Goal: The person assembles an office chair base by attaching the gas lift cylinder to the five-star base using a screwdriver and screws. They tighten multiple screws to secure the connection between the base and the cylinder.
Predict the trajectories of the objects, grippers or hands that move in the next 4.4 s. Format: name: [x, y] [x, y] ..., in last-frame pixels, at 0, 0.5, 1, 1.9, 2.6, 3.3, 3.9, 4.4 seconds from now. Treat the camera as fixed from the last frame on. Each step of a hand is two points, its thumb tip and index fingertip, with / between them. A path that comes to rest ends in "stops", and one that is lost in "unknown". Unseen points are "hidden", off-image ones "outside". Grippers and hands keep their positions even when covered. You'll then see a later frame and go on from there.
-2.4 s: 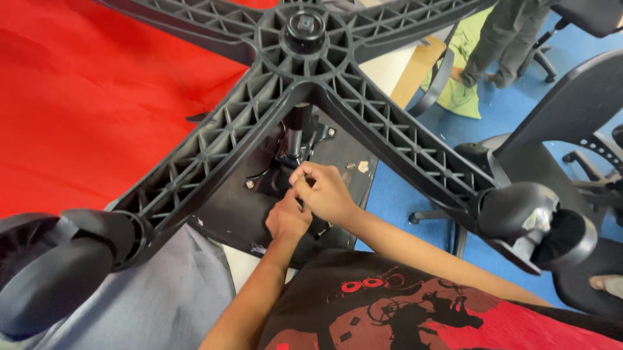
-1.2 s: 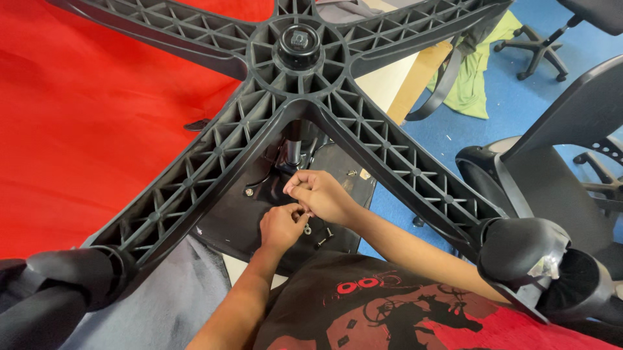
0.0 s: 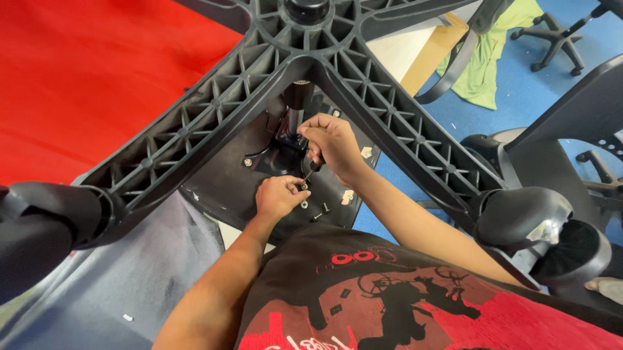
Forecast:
black-handled screwdriver: [312, 163] [313, 169] [308, 169] [305, 166] [292, 157] [305, 159] [317, 155] [309, 158]
right hand: [304, 130]/[302, 134] [302, 134]/[300, 138] [297, 140]/[295, 144] [296, 149]/[282, 158] [288, 143]/[277, 149] [295, 157]/[296, 160] [304, 147]/[302, 149] [311, 140]/[298, 155]

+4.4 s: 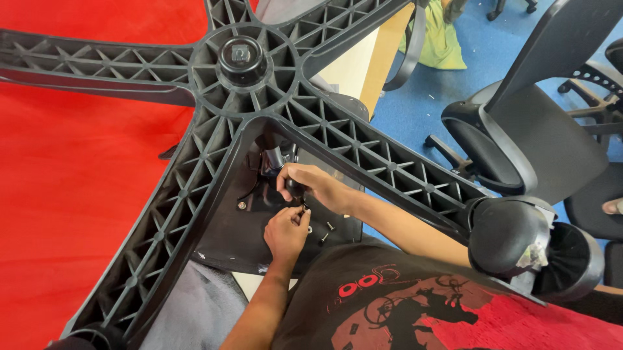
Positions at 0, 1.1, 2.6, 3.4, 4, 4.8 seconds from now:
right hand: [293, 173]/[285, 192] [282, 195]/[280, 192] [282, 186]/[279, 188] [297, 159]/[289, 181] [287, 169]/[285, 181] [281, 171]/[284, 180]

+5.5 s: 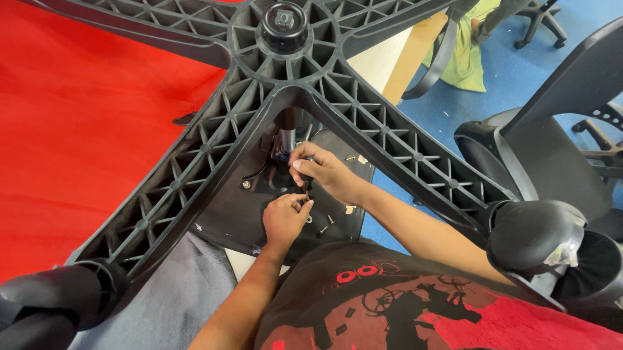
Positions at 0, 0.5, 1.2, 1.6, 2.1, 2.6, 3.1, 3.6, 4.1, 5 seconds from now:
right hand: [297, 164]/[295, 167] [309, 148]/[305, 160] [305, 154]/[296, 165] [305, 152]/[303, 158] [301, 156]/[292, 170] [307, 151]/[287, 163] [301, 155]/[304, 161] [304, 150]/[303, 159] [301, 173]/[278, 174] [298, 219]/[305, 216]

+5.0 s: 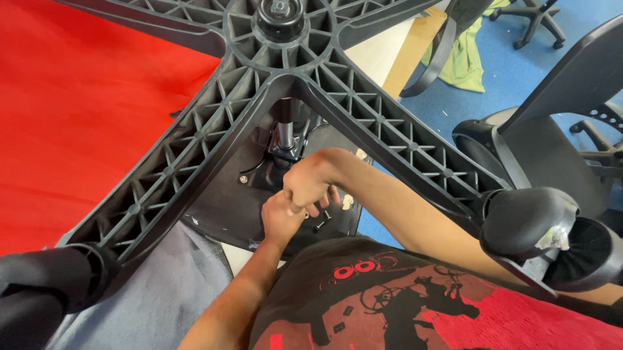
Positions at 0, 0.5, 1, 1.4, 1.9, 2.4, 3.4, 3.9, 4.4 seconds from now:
right hand: [294, 213]/[302, 211] [282, 136]/[288, 142] [277, 179]/[286, 176] [317, 196]/[310, 198] [267, 186]/[270, 180] [250, 151]/[267, 168] [289, 212]/[275, 212] [287, 146]/[290, 157] [269, 195]/[275, 215]

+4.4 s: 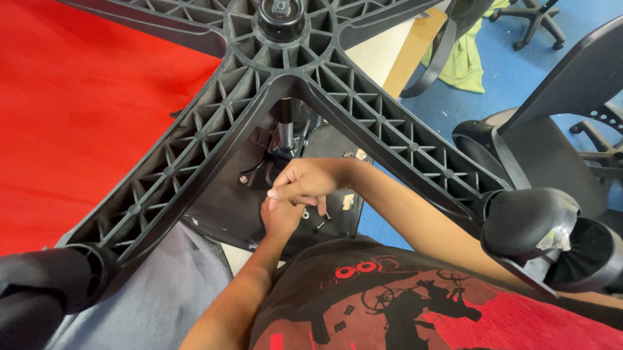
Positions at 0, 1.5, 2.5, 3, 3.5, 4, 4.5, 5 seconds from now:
black-handled screwdriver: hidden [295, 173] [307, 173] [311, 161] [308, 167] [315, 162] [312, 160] [308, 165]
right hand: [271, 193]/[277, 214] [295, 170]/[286, 164] [292, 174]/[293, 157] [306, 160]/[314, 140] [306, 160]/[308, 142] [311, 163]/[317, 143] [311, 162]/[316, 146] [304, 166]/[308, 150]

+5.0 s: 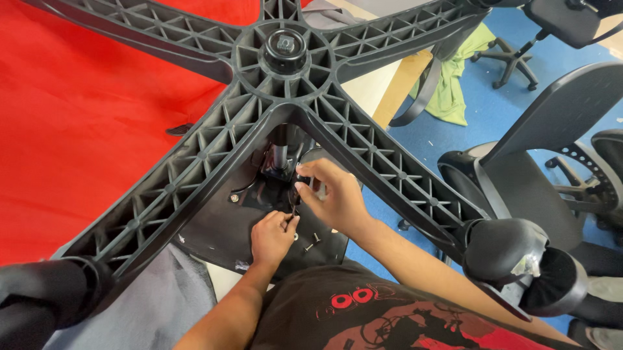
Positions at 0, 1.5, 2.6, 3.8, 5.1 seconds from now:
black-handled screwdriver: [301, 187] [305, 192] [312, 188] [316, 184] [305, 190]
right hand: [297, 187]/[302, 172] [304, 189]/[305, 173] [300, 197]/[299, 173] [315, 193]/[321, 168] [303, 201]/[307, 173]

